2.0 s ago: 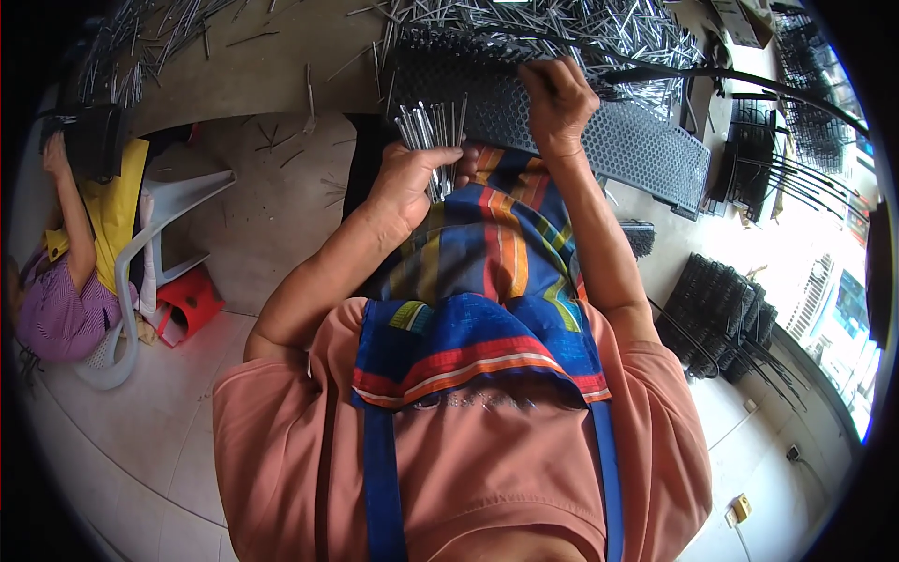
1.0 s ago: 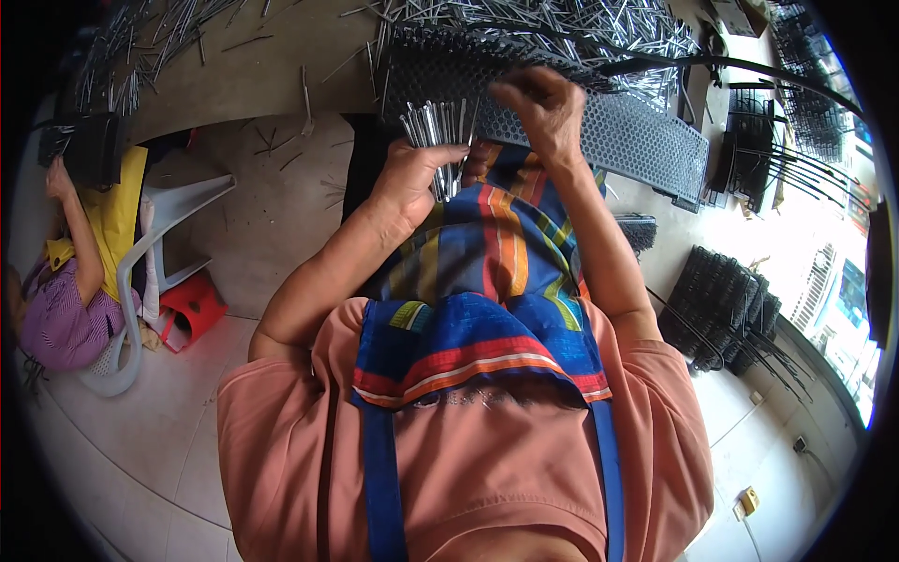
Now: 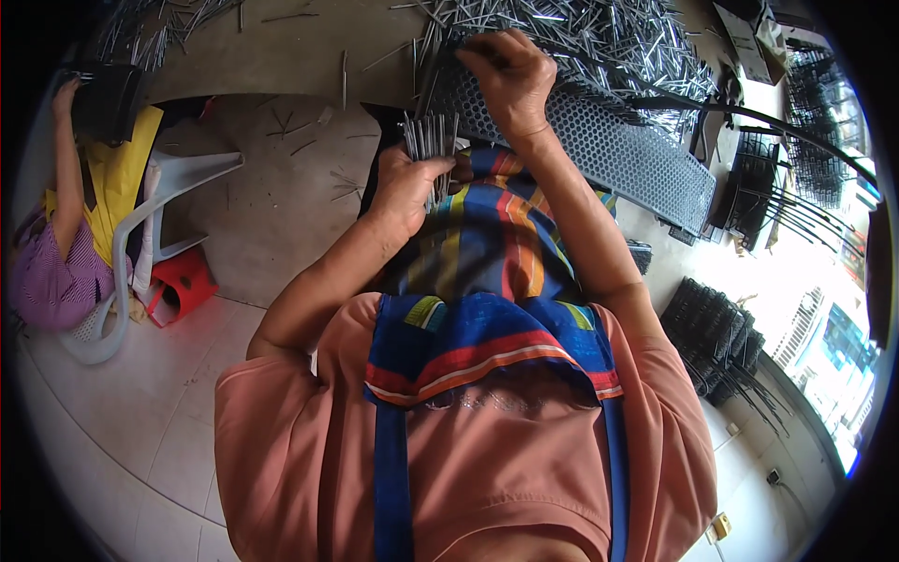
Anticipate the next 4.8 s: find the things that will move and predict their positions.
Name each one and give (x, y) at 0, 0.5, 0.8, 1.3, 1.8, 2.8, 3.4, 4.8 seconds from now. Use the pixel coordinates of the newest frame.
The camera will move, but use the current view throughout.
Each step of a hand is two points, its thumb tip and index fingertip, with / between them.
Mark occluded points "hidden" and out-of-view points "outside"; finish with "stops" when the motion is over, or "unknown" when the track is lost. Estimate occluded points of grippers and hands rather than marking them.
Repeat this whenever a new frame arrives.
bundle of thin metal rods: (431, 149) (432, 135) (433, 134) (444, 139) (437, 167) (435, 129) (437, 143) (449, 132)
left hand: (452, 160)/(459, 149) (455, 144)/(458, 130) (456, 142)/(459, 130) (470, 145)/(475, 133) (458, 183)/(464, 169) (458, 140)/(463, 127) (460, 149)/(465, 141) (471, 143)/(475, 134)
right hand: (473, 52)/(475, 43) (471, 57)/(468, 39) (467, 54)/(457, 35) (470, 119)/(472, 119) (512, 48)/(517, 42) (482, 54)/(486, 44) (527, 63)/(531, 59) (480, 59)/(480, 45)

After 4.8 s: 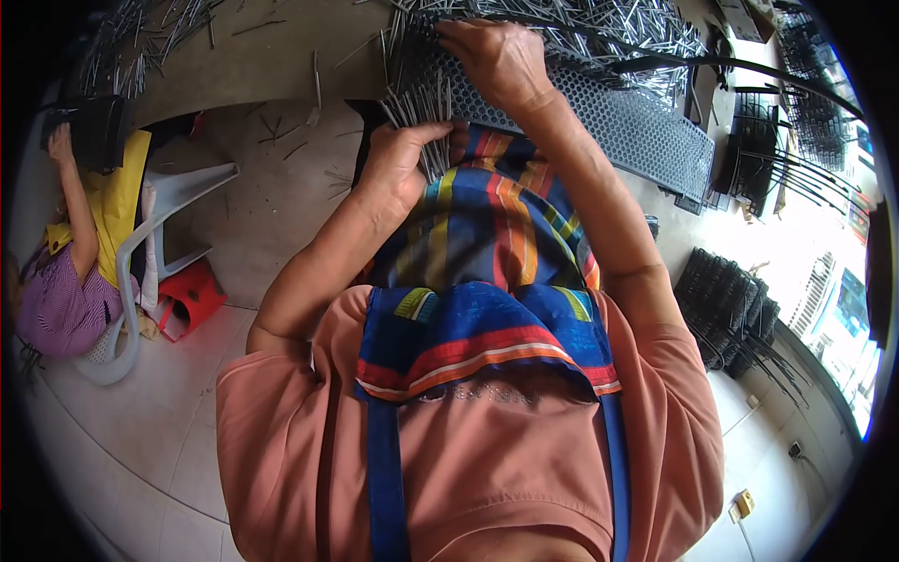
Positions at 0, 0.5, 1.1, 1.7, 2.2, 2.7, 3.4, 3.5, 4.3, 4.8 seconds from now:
bundle of thin metal rods: (424, 118) (423, 122) (423, 124) (443, 156) (430, 141) (448, 158) (444, 122) (439, 122) (445, 130) (453, 121)
left hand: (447, 126)/(452, 117) (444, 128)/(452, 123) (451, 130)/(455, 120) (457, 169)/(465, 162) (456, 148)/(460, 140) (469, 170)/(473, 163) (468, 130)/(467, 118) (470, 132)/(470, 120) (468, 140)/(471, 126) (475, 130)/(480, 118)
right hand: (446, 41)/(445, 27) (450, 39)/(457, 30) (470, 63)/(481, 55) (516, 41)/(519, 33) (477, 101)/(476, 88) (498, 67)/(500, 54) (485, 50)/(491, 40) (484, 80)/(489, 74) (506, 52)/(510, 43) (505, 72)/(509, 68)

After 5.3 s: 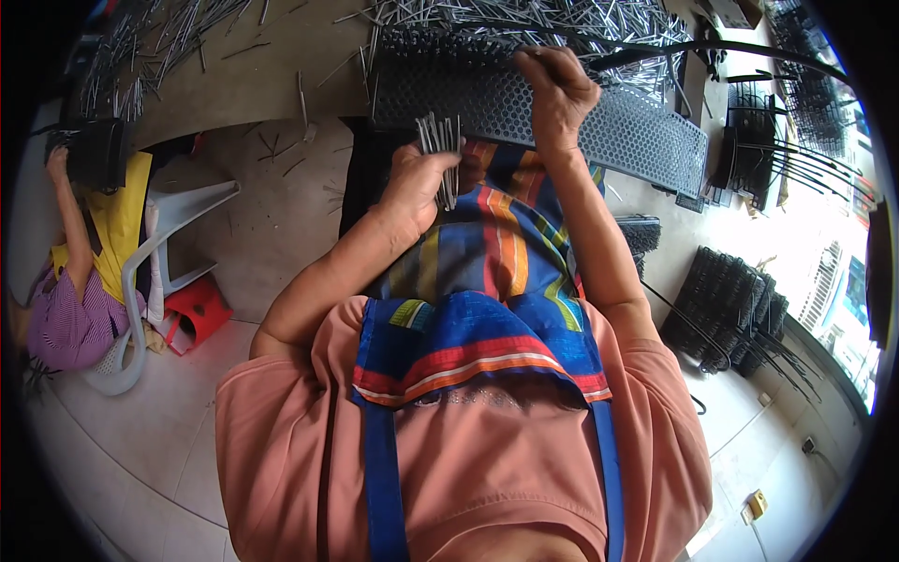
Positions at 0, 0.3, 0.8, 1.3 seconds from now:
left hand: (458, 157)/(465, 143) (466, 181)/(473, 169) (467, 176)/(473, 164) (473, 164)/(480, 154)
right hand: (522, 60)/(526, 54) (510, 61)/(514, 55) (503, 70)/(505, 62) (491, 57)/(497, 50)

